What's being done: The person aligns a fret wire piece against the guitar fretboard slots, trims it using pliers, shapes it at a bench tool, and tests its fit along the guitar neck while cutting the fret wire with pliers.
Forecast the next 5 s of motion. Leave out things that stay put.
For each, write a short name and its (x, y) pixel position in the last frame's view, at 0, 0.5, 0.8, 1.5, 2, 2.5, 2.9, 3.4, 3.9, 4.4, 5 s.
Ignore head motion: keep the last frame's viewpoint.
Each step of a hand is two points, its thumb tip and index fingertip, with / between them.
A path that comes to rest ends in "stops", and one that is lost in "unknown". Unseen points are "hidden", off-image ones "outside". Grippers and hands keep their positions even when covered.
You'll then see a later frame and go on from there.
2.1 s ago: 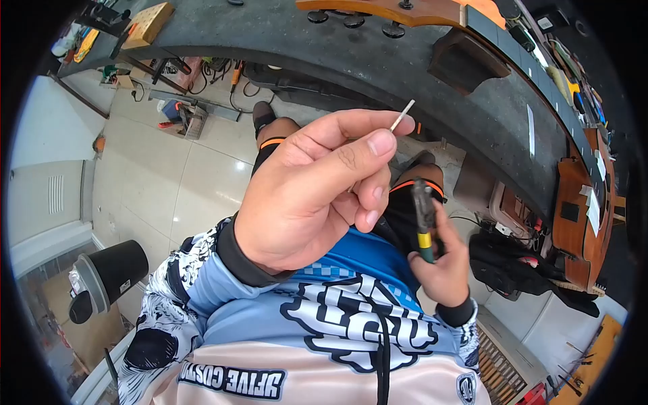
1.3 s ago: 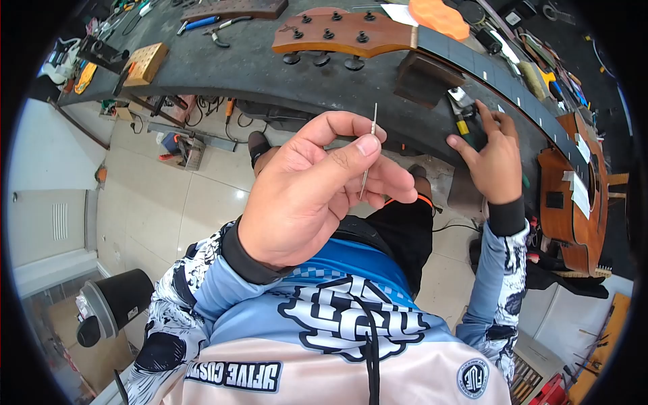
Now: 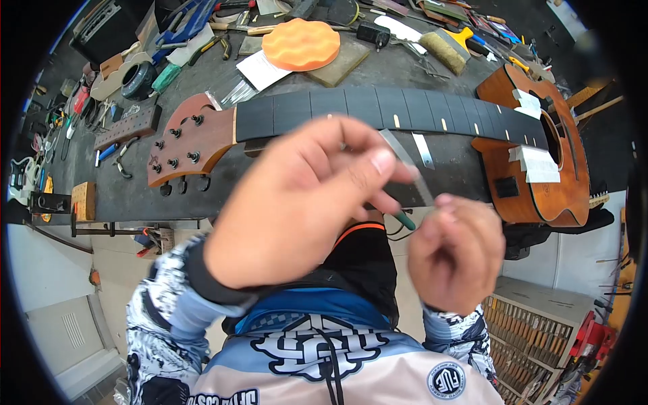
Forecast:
thin silver fret wire piece: (410, 168) (429, 105) (420, 106) (412, 105) (399, 103) (393, 105) (390, 108) (405, 98) (449, 146) (337, 268) (305, 290)
left hand: (382, 151)/(394, 159) (349, 17)/(339, 33) (409, 65)/(391, 84) (402, 72)/(376, 88) (393, 76)/(363, 96) (383, 78)/(356, 97) (379, 77)/(353, 96) (393, 57)/(364, 76) (437, 60)/(403, 106) (299, 303)/(325, 266) (261, 305)/(297, 271)
right hand: (421, 216)/(443, 211) (443, 141)/(452, 133) (434, 140)/(441, 131) (427, 143)/(429, 130) (423, 143)/(423, 130) (420, 138)/(422, 131) (414, 145)/(413, 136) (424, 140)/(421, 131) (452, 208)/(472, 204) (380, 318)/(367, 303) (351, 336)/(339, 325)

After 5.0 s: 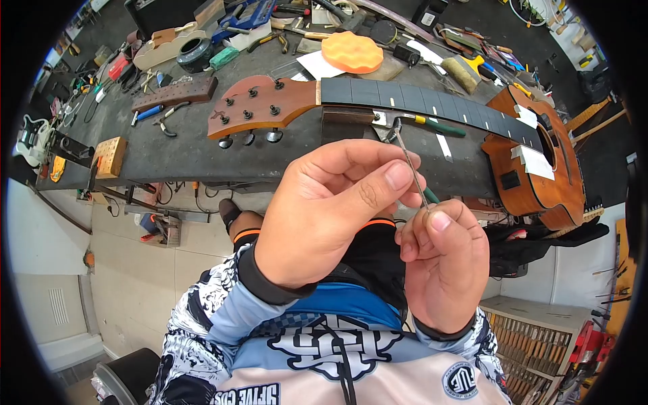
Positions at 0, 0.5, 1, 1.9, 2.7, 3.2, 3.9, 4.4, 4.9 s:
thin silver fret wire piece: (413, 170) (402, 170) (317, 191) (234, 205) (280, 239) (276, 239) (283, 237) (284, 238) (286, 245)
pliers with green and yellow handles: (409, 138) (409, 138) (409, 138) (418, 161) (362, 269) (367, 263) (370, 260) (371, 270) (363, 273)
left hand: (391, 170)/(409, 156) (378, 163)/(396, 156) (294, 178)/(313, 172) (226, 212)/(239, 198) (269, 228)/(287, 227) (260, 228)/(282, 227) (268, 226)/(289, 224) (280, 239)/(288, 231) (280, 248)/(283, 238)
right hand: (440, 216)/(423, 220) (426, 219)/(420, 218) (388, 178)/(422, 123) (419, 193)/(421, 141) (345, 318)/(338, 255) (357, 309)/(350, 263) (360, 307)/(350, 258) (360, 316)/(345, 264) (359, 316)/(331, 271)

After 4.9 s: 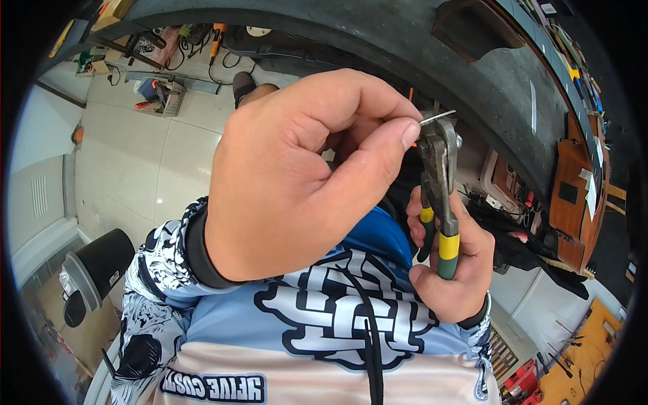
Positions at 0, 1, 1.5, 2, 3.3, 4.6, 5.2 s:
thin silver fret wire piece: (405, 129) (388, 126) (399, 123) (401, 123) (394, 135) (393, 139) (387, 139)
pliers with green and yellow handles: (439, 211) (435, 201) (450, 199) (443, 204) (440, 205) (436, 215) (434, 212)
left hand: (395, 129)/(397, 115) (378, 133)/(385, 116) (395, 130)/(397, 118) (394, 126)/(395, 113) (386, 133)/(390, 120) (387, 143)/(393, 133) (375, 142)/(383, 136)
right hand: (422, 269)/(412, 194) (420, 270)/(424, 166) (423, 264)/(439, 161) (414, 273)/(434, 169) (412, 273)/(434, 170) (408, 283)/(425, 185) (416, 271)/(415, 190)

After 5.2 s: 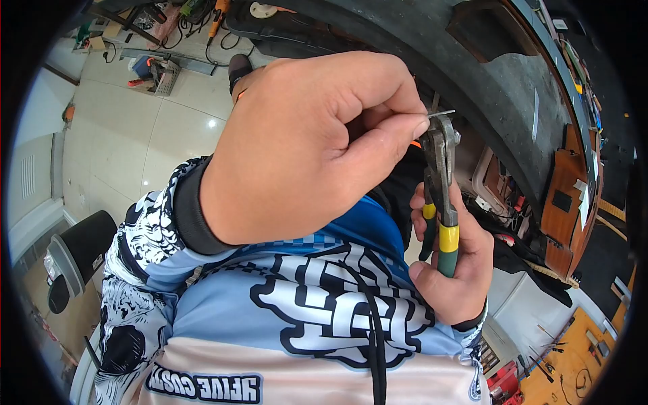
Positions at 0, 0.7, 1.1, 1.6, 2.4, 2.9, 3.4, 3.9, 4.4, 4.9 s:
thin silver fret wire piece: (405, 125) (404, 119) (402, 123) (397, 127) (397, 131) (392, 131) (389, 130) (383, 133) (377, 135) (373, 136)
pliers with green and yellow handles: (441, 206) (442, 202) (441, 204) (440, 205) (438, 211) (435, 210) (434, 209) (429, 211) (426, 210) (424, 209)
left hand: (393, 126)/(402, 121) (396, 122)/(399, 118) (393, 126)/(397, 121) (394, 134)/(394, 130) (397, 139)/(402, 116) (381, 136)/(388, 115) (377, 135)/(384, 117) unknown
right hand: (419, 266)/(421, 182) (412, 273)/(423, 172) (415, 271)/(419, 183) (417, 267)/(422, 177) (412, 288)/(419, 187) (409, 282)/(425, 181) (421, 279)/(414, 193) (409, 277)/(415, 186) (414, 274)/(408, 188) (413, 278)/(407, 184)

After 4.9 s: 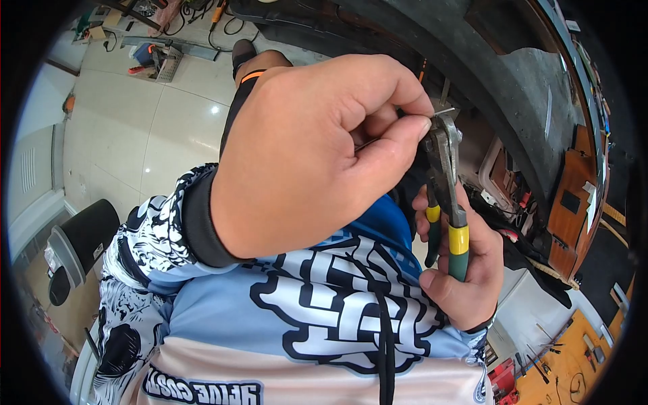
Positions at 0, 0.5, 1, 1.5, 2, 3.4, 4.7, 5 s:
thin silver fret wire piece: (405, 128) (396, 122) (397, 116) (419, 82) hidden (588, 123) (568, 110) (565, 108)
pliers with green and yellow handles: (448, 208) (443, 205) (443, 199) (459, 217) (527, 211) (517, 214) (517, 209) (512, 207)
left hand: (395, 129)/(403, 111) (387, 123)/(396, 112) (386, 120)/(400, 102) (415, 81)/(415, 68) unknown
right hand: (432, 279)/(431, 180) (429, 277)/(429, 172) (429, 267)/(425, 168) (435, 286)/(434, 195) (474, 280)/(520, 172) (471, 279)/(508, 176) (470, 284)/(511, 168) (468, 284)/(501, 175)

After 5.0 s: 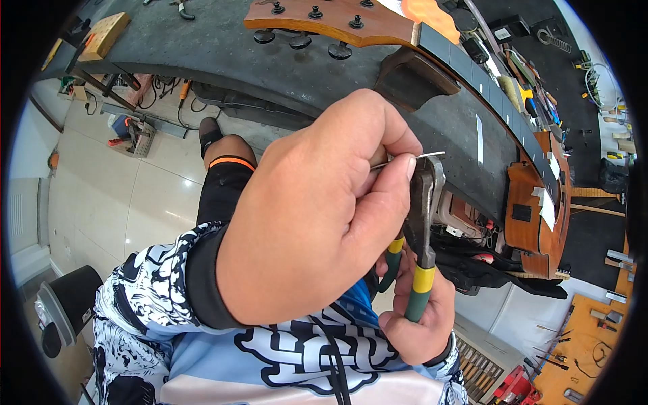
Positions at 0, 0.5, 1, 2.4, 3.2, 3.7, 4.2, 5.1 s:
thin silver fret wire piece: (401, 161) (398, 165) (397, 166) (387, 166) (377, 145) (385, 160) (383, 161) (372, 160)
pliers with green and yellow handles: (416, 246) (415, 248) (414, 249) (408, 247) (407, 246) (407, 244) stops
left hand: (392, 173)/(398, 155) (389, 174)/(401, 156) (389, 176)/(398, 161) (379, 172)/(391, 156) (378, 150)/(381, 131) (383, 161)/(385, 146) (382, 169)/(387, 149) (363, 169)/(374, 149)
right hand: (390, 317)/(399, 223) (388, 317)/(396, 227) (388, 316)/(396, 226) (384, 311)/(394, 224) (382, 307)/(391, 227) (374, 312)/(383, 241) (382, 315)/(384, 226) (372, 316)/(382, 227)

